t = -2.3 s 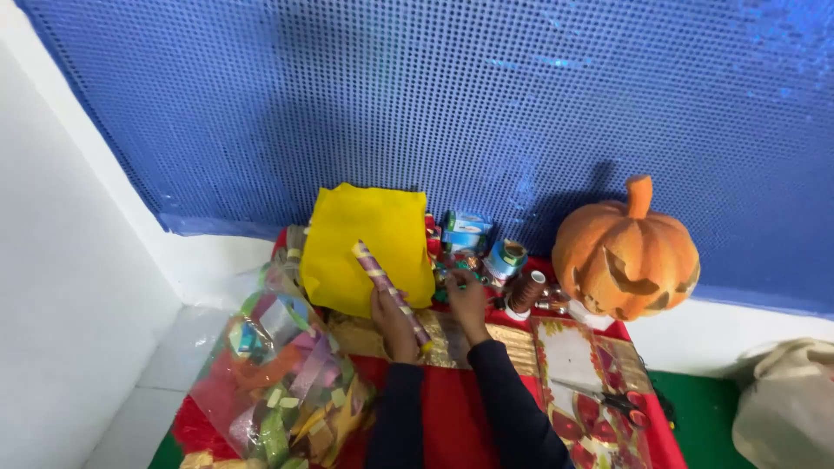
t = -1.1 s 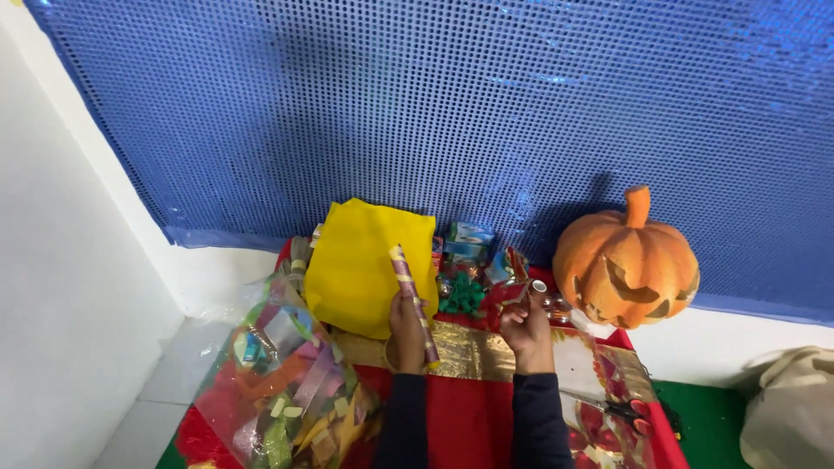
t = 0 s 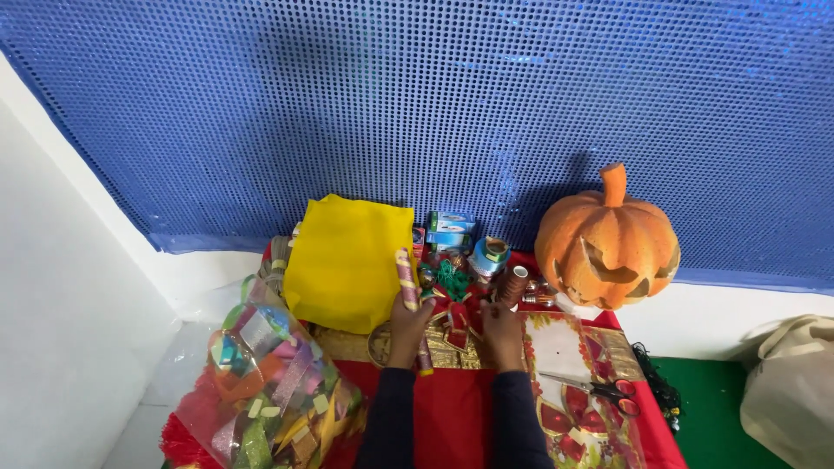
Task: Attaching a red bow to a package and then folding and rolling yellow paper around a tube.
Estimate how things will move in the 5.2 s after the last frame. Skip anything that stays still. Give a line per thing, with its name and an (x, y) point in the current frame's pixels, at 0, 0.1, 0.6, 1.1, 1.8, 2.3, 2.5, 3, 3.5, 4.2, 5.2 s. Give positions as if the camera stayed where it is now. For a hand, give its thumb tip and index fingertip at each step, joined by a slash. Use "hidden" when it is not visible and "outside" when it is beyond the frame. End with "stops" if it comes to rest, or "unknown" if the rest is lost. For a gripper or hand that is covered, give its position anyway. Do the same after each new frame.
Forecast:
purple and gold wrapped tube with yellow ends: (413, 310) (405, 308) (387, 307) (391, 306) (418, 311) (439, 290) (453, 293) (471, 310) (456, 314) (439, 318) (443, 321)
red bow with gold trim: (459, 322) (463, 322) (459, 322) (457, 334) (457, 307) (463, 312) (469, 320) (468, 330) (455, 326) (432, 314) (433, 316)
red bow with gold trim: (431, 300) (434, 300) (419, 285) (425, 287) (445, 274) stops
left hand: (434, 298)/(418, 289) (425, 294)/(406, 286) (403, 290)/(387, 287) (409, 289)/(393, 285) (444, 306)/(429, 291) (435, 296)/(445, 293) (457, 303)/(454, 289) (470, 337)/(460, 303) (450, 331)/(454, 291) (442, 313)/(441, 287) (449, 316)/(445, 291)
right hand: (478, 300)/(482, 308) (467, 323)/(483, 319) (473, 337)/(483, 329) (479, 332)/(478, 329) (470, 311)/(474, 298) (483, 314)/(491, 313) (492, 318)/(498, 328) (487, 327)/(491, 339) (470, 324)/(465, 330) (460, 319)/(443, 322) (461, 321)/(443, 328)

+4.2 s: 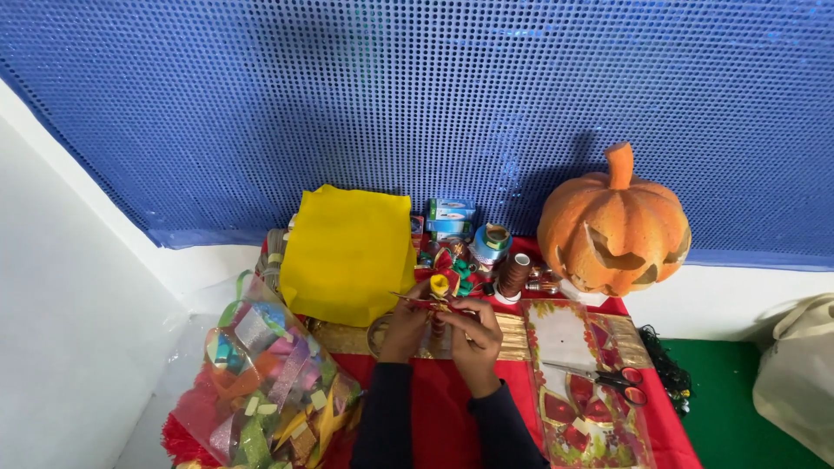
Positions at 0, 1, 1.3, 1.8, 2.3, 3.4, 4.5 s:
purple and gold wrapped tube with yellow ends: (438, 307) (443, 311) (444, 311) (443, 316) (442, 327) (450, 300) (455, 294)
red bow with gold trim: (430, 305) (431, 307) (430, 308) (433, 303) (437, 310) (442, 313) (452, 305)
left hand: (441, 303)/(440, 276) (448, 306)/(444, 280) (452, 307)/(444, 279) (444, 303)/(434, 286) (443, 308)/(429, 292) (453, 311)/(445, 289) (457, 316)/(445, 298)
right hand: (458, 310)/(440, 313) (459, 312)/(440, 320) (460, 313)/(439, 321) (460, 318)/(453, 304) (458, 308)/(462, 291) (451, 309)/(459, 307) (457, 307)/(472, 293)

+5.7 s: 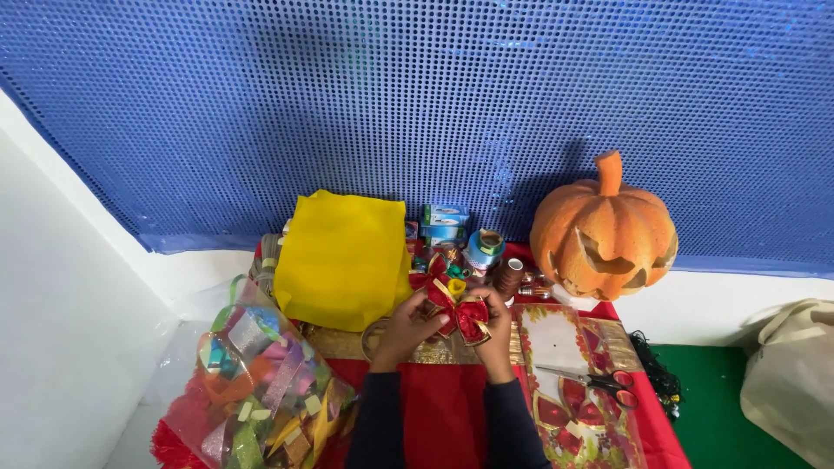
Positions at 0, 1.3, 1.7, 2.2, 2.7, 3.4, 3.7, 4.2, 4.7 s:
left hand: (450, 316)/(444, 293) (459, 315)/(448, 291) (461, 317)/(451, 295) (458, 316)/(450, 297) (461, 317)/(452, 297) (431, 308)/(432, 309) (431, 313)/(440, 298) (460, 318)/(450, 287) (453, 320)/(443, 291)
right hand: (455, 309)/(471, 294) (465, 294)/(471, 295) (464, 296)/(469, 273) (463, 297)/(463, 278) (466, 299)/(462, 282) (461, 312)/(467, 287) (451, 310)/(464, 309) (462, 307)/(466, 304) (452, 314)/(462, 289)

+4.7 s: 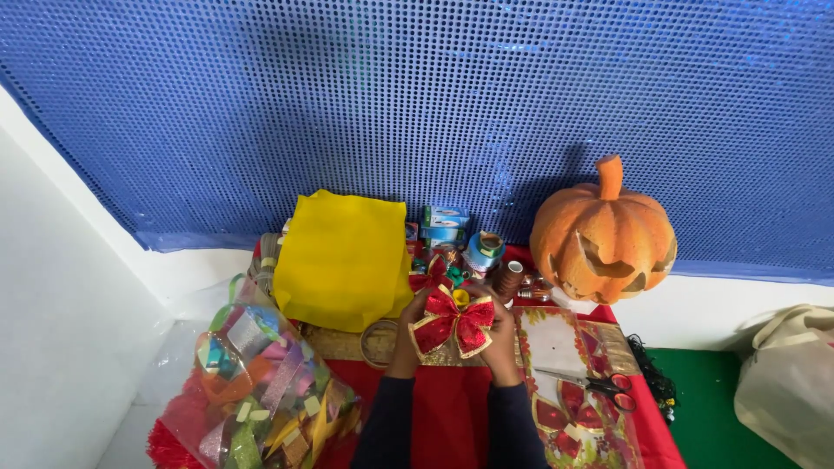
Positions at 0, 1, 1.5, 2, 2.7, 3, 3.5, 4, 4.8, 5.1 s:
left hand: (453, 321)/(443, 293) (465, 319)/(454, 322) (469, 325)/(455, 287) (462, 324)/(446, 309) (455, 316)/(446, 307) (457, 316)/(441, 286) (469, 316)/(459, 299) (471, 318)/(464, 299) (467, 306)/(464, 294) (470, 312)/(465, 296)
right hand: (452, 315)/(463, 291) (449, 316)/(460, 303) (460, 312)/(463, 305) (459, 311)/(461, 297) (463, 311)/(462, 307) (459, 311)/(462, 306) (465, 315)/(471, 308) (465, 311)/(466, 313) (456, 306)/(462, 301) (459, 309)/(465, 303)

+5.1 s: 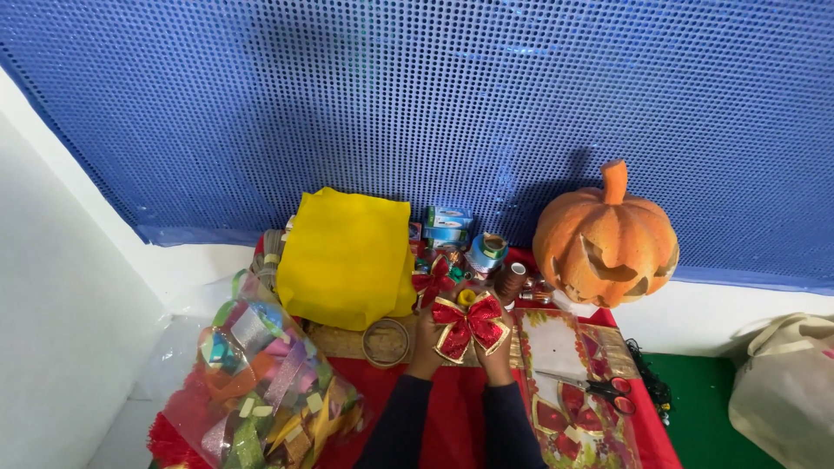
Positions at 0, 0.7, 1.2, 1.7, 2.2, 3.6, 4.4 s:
purple and gold wrapped tube with yellow ends: (467, 300) (461, 303) (455, 300) (454, 287) (435, 326) (431, 319) (458, 327)
red bow with gold trim: (468, 323) (463, 325) (456, 321) (454, 308) (444, 270) (429, 266) (477, 287)
left hand: (474, 312)/(469, 296) (460, 306)/(462, 292) (461, 305)/(449, 285) (454, 323)/(444, 307) (447, 306)/(442, 292) (437, 301)/(430, 290) (469, 316)/(462, 300)
right hand: (462, 309)/(469, 303) (452, 310)/(463, 310) (448, 313)/(460, 306) (457, 309)/(470, 285) (492, 300)/(479, 286) (474, 294)/(470, 292) (486, 298)/(496, 287)

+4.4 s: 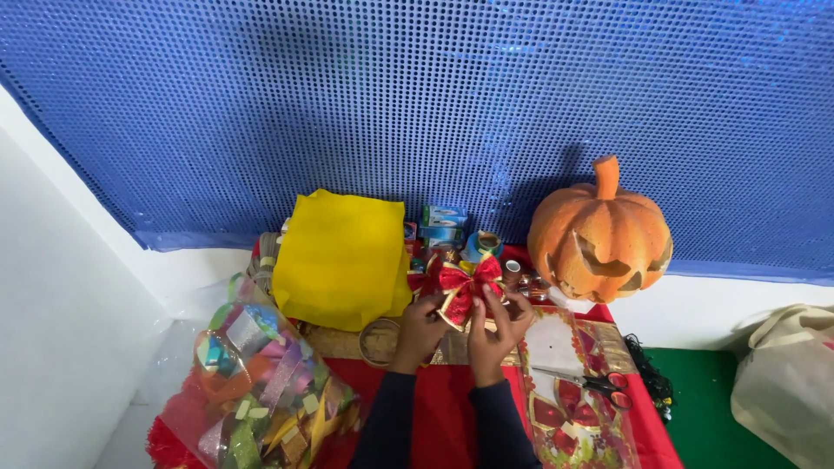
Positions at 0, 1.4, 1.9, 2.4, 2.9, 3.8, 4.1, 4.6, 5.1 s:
purple and gold wrapped tube with yellow ends: (453, 326) (456, 327) (456, 331) (450, 328) (438, 320) (430, 315) (452, 288) (471, 223) (452, 221)
red bow with gold trim: (470, 285) (487, 291) (488, 289) (461, 277) (437, 268) (430, 264) (472, 240) (496, 189) (463, 183)
left hand: (464, 315)/(457, 299) (470, 327)/(469, 302) (469, 328)/(469, 324) (456, 316)/(454, 317) (440, 311)/(439, 307) (431, 299)/(428, 300) (437, 294)/(416, 266) (421, 296)/(412, 280) (426, 292)/(420, 277)
right hand: (480, 297)/(489, 285) (483, 293)/(499, 288) (484, 292)/(501, 287) (512, 298)/(523, 284) (476, 291)/(474, 283) (426, 324)/(429, 310) (446, 305)/(452, 294) (457, 221)/(469, 225) (439, 226)/(450, 224)

